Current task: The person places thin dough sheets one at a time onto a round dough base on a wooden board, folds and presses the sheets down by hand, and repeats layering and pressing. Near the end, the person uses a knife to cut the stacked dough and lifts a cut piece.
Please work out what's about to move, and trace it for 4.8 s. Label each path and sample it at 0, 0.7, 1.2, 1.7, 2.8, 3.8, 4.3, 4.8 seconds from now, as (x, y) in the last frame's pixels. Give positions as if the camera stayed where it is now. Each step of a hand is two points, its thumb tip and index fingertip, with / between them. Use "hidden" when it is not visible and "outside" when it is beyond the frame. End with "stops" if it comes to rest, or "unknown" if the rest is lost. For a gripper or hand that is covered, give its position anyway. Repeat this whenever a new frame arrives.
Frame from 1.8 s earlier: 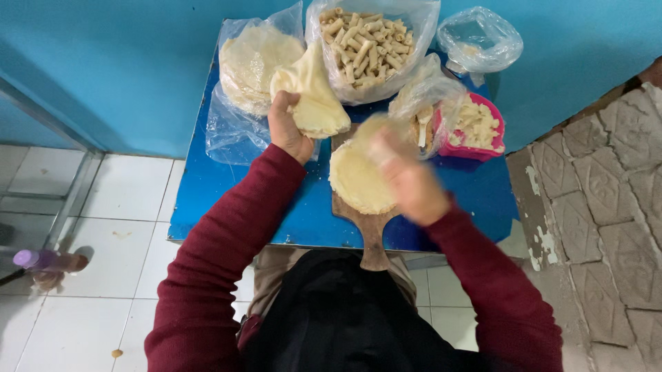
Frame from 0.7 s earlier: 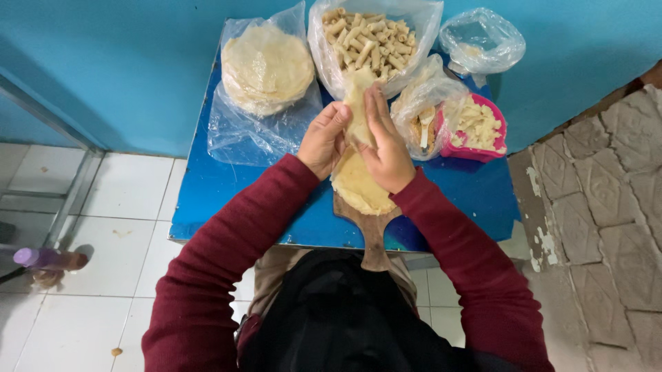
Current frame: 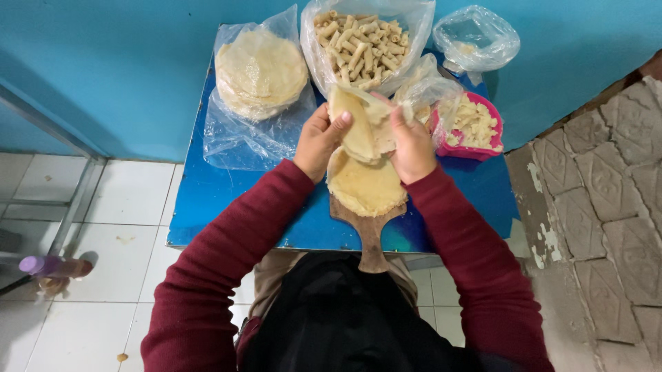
bunch of thin dough sheets: (354, 124) (338, 109) (316, 104) (315, 103) (321, 102) (349, 109) stops
thin round dough sheet: (387, 122) (428, 106) (444, 111) (365, 174) (365, 184) stops
left hand: (348, 114)/(353, 105) (304, 93)/(318, 83) (296, 92)/(304, 76) (298, 91)/(304, 75) (301, 91)/(309, 76) (359, 129)/(359, 108) (353, 124)/(350, 105) (358, 127)/(354, 102)
right hand: (400, 107)/(371, 95) (456, 110)/(435, 97) (428, 137)/(418, 127) (361, 205)/(352, 174) (362, 137)/(363, 126) (361, 141)/(367, 110) (370, 133)/(366, 118) (375, 130)/(372, 126)

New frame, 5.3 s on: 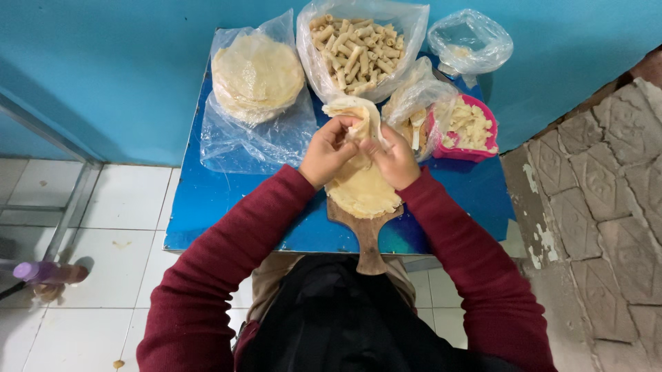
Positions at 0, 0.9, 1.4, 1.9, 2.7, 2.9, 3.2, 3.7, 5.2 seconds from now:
bunch of thin dough sheets: (354, 124) (347, 133) (359, 118) (351, 113) (348, 136) (348, 133) (348, 134) (337, 121) (327, 111)
thin round dough sheet: hidden (395, 124) hidden hidden (370, 126) (376, 127) (374, 126) (392, 119) (364, 176)
left hand: (359, 145)/(361, 123) (322, 108)/(344, 108) (351, 141)/(359, 117) (355, 133)/(343, 120) (346, 122)/(347, 125) (343, 121)/(344, 127) (342, 121)/(344, 125) (311, 103)/(321, 99) (300, 96)/(309, 89)
right hand: (365, 139)/(366, 122) (418, 111)/(396, 105) (360, 136)/(377, 92) (346, 135)/(349, 122) (352, 130)/(367, 127) (361, 126)/(373, 128) (360, 129)/(367, 108) (416, 96)/(399, 91) (344, 222)/(337, 178)

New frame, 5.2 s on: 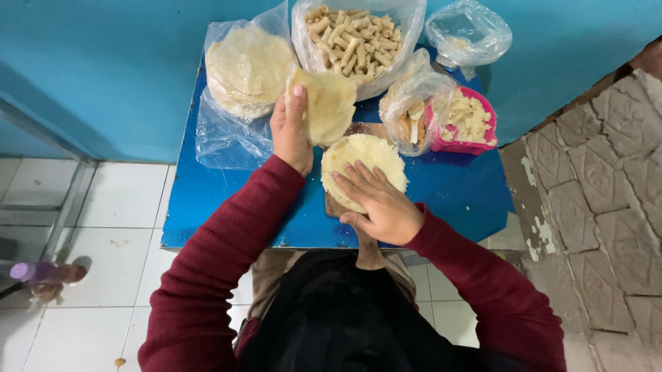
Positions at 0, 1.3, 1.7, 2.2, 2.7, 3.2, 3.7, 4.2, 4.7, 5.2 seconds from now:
bunch of thin dough sheets: (324, 105) (363, 111) (363, 112) (361, 111) (353, 132) (353, 133) (353, 139) (359, 145) (372, 141) (363, 140)
thin round dough sheet: (362, 170) (364, 187) stops
left hand: (296, 91)/(306, 83) (353, 132)/(363, 110) (351, 142)/(363, 116) (359, 139)/(366, 114) (346, 126)/(350, 120) (360, 138)/(353, 128) (360, 134)/(349, 123) (359, 141)/(351, 130) (365, 144)/(350, 145) (349, 125)/(345, 126)
right hand: (343, 217)/(335, 174) (360, 142)/(369, 133) (361, 139)/(370, 132) (365, 133)/(372, 131) (377, 124)/(375, 123) (366, 129)/(358, 108) (367, 129)/(370, 126) (358, 140)/(367, 122) (390, 109)/(389, 116) (388, 112)/(385, 120)

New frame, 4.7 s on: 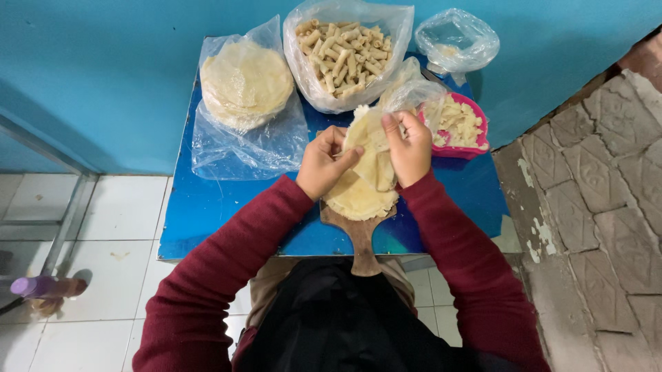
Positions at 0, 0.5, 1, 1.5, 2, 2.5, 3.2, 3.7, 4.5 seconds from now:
bunch of thin dough sheets: (367, 148) (358, 147) (356, 162) (359, 146) (356, 151) (349, 192) (349, 224) (351, 224) (352, 235)
thin round dough sheet: hidden hidden hidden hidden hidden (375, 196) (371, 230) (373, 229) (374, 234)
left hand: (360, 151)/(345, 152) (344, 132)/(341, 134) (354, 153)/(348, 140) (341, 133)/(341, 134) (352, 137)/(359, 132) (333, 167)/(354, 161) (350, 217)/(344, 225) (362, 228)/(345, 207) (359, 226)/(350, 218)
right hand: (384, 115)/(383, 122) (383, 118)/(380, 127) (353, 141)/(368, 138) (381, 119)/(383, 122) (367, 136)/(366, 126) (370, 177)/(358, 161) (366, 215)/(361, 211) (366, 215)/(368, 208) (368, 221)/(367, 211)

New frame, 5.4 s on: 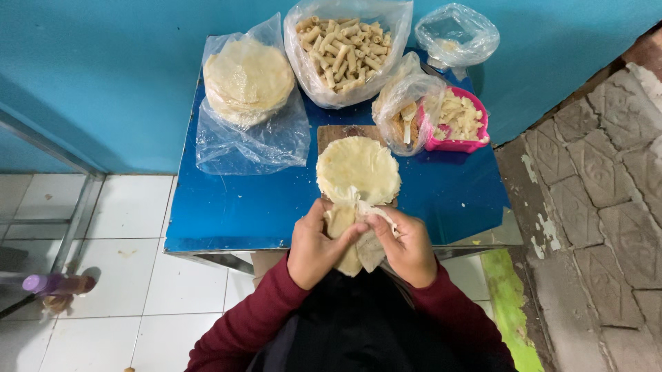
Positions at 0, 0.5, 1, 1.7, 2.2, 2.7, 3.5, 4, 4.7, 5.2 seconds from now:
bunch of thin dough sheets: (345, 232) (341, 221) (323, 224) (264, 228) (271, 229) (273, 227) (332, 211) (343, 227) (345, 226) (337, 230)
thin round dough sheet: (372, 236) (381, 213) (379, 211) (441, 147) (358, 172) stops
left hand: (364, 227)/(342, 208) (337, 213)/(322, 189) (313, 223)/(329, 203) (246, 224)/(269, 196) (256, 223)/(279, 197) (258, 219)/(281, 197) (336, 226)/(333, 203) (343, 223)/(341, 213) (338, 228)/(330, 213) (330, 215)/(328, 220)
right hand: (373, 219)/(366, 210) (388, 224)/(379, 196) (407, 194)/(375, 189) (462, 160)/(442, 139) (358, 199)/(346, 178) (350, 199)/(345, 158) (329, 246)/(340, 193) (355, 222)/(348, 205) (362, 216)/(358, 210) (352, 227)/(345, 218)

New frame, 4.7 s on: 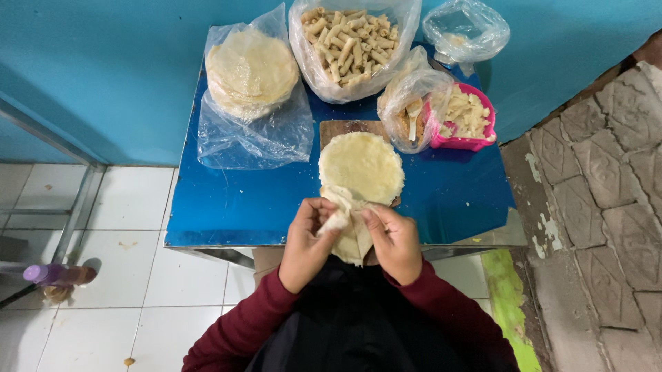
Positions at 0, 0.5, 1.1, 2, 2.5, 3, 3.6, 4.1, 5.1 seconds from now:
bunch of thin dough sheets: (346, 222) (339, 227) (320, 219) (252, 206) (253, 206) (362, 165) (362, 170) (368, 172) (352, 168)
thin round dough sheet: hidden hidden (366, 214) (361, 170) (362, 167) hidden hidden hidden hidden
left hand: (339, 224)/(332, 209) (332, 212)/(330, 216) (298, 212)/(304, 216) (231, 191)/(240, 199) (240, 189)/(251, 194) (346, 140)/(344, 141) (334, 162)/(332, 121) (364, 175)/(368, 148) (237, 137)/(240, 133)
right hand: (364, 213)/(360, 207) (354, 223)/(347, 214) (397, 197)/(371, 184) (402, 158)/(397, 138) (364, 202)/(346, 177) (388, 163)/(381, 152) (381, 164)/(388, 144) (377, 172)/(388, 131) (361, 173)/(361, 140)

